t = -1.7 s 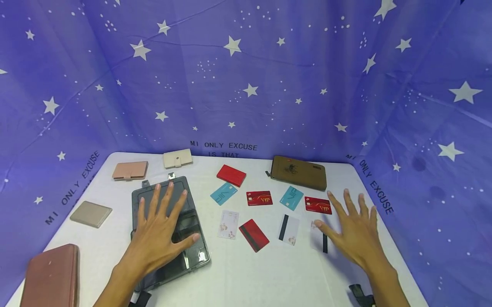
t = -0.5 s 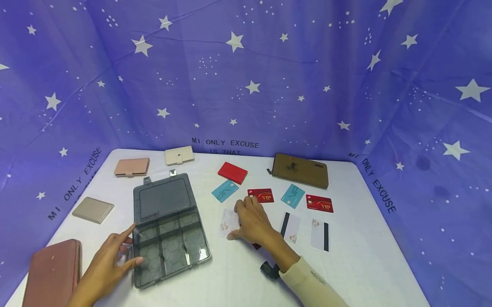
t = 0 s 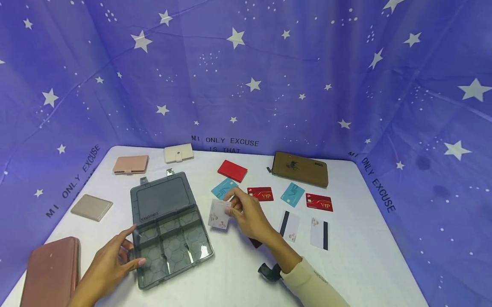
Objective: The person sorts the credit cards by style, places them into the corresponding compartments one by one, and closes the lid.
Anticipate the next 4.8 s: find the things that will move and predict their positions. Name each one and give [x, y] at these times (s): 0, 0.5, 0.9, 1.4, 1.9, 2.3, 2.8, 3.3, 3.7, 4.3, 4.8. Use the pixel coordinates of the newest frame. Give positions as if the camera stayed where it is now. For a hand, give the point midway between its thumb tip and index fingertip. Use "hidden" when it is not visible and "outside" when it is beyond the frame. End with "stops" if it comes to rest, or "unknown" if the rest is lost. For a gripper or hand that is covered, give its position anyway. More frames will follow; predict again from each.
white floral card: [220, 214] [196, 231] [197, 244] stops
red card with black stripe: [256, 242] [256, 242] [256, 242] [256, 242] [252, 229] [244, 230] [205, 225] [173, 241] [176, 252] stops
turquoise VIP card: [224, 188] [224, 188] [224, 188] [224, 188] [224, 188] [224, 188] [224, 188] [224, 188] [224, 188] [224, 188] [215, 197]
right hand: [235, 207] [209, 222] [207, 234] [232, 219] [262, 227] [250, 224] [216, 215] [184, 233] [186, 242] [224, 193] [230, 195]

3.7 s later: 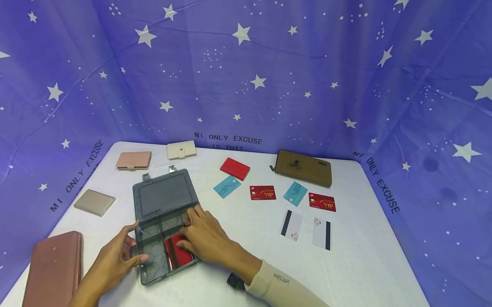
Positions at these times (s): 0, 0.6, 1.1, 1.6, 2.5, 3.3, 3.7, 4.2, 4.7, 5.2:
turquoise VIP card: [227, 187] [227, 187] [217, 195] [215, 199] [170, 226] [155, 261] stops
red VIP card: [263, 193] [263, 193] [263, 193] [263, 193] [263, 193] [263, 193] [263, 193] [259, 192] [256, 202] [214, 216]
right hand: [189, 240] [226, 191] [232, 194] [230, 196] [185, 214] [166, 245] [204, 212] [263, 193] [265, 197] [225, 208]

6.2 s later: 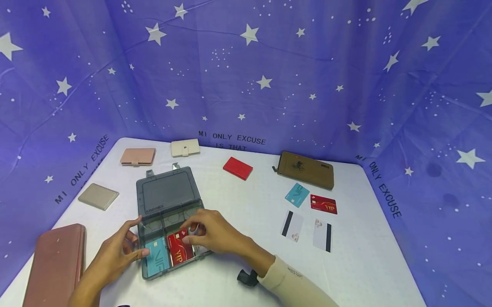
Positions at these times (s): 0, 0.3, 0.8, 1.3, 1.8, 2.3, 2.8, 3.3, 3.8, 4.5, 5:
white card with black stripe: [293, 226] [293, 226] [292, 225] [283, 231] [233, 227] [202, 232] [202, 239] stops
white card with black stripe: [322, 235] [322, 235] [322, 235] [322, 235] [322, 235] [322, 235] [322, 235] [322, 235] [322, 235] [278, 244] [218, 222]
right hand: [196, 235] [232, 220] [299, 217] [293, 225] [247, 215] [211, 220] [214, 231] [275, 222] [333, 231] [291, 232] [234, 215]

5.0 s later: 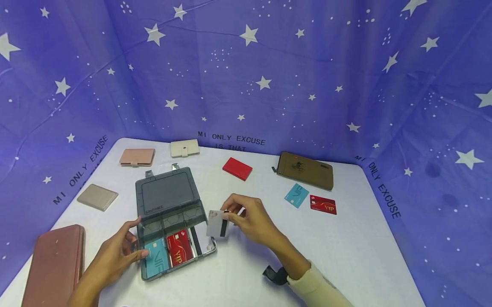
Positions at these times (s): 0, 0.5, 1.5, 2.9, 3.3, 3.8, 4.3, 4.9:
white card with black stripe: [218, 223] [201, 237] [205, 241] stops
turquoise VIP card: [296, 195] [296, 195] [295, 193] [188, 241] [157, 255] stops
red VIP card: [323, 205] [323, 205] [323, 205] [323, 205] [323, 205] [323, 205] [320, 202] [306, 211]
right hand: [233, 215] [209, 226] [297, 190] [198, 223] [173, 232] [232, 208] [317, 201] [315, 205]

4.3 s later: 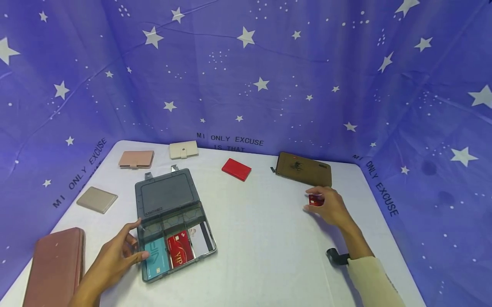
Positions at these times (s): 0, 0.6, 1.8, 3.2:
red VIP card: [318, 201] [305, 210] [180, 246] [182, 234]
left hand: [157, 236] [157, 237] [157, 236] [141, 216]
right hand: [316, 200] [314, 204] [195, 226] [223, 178]

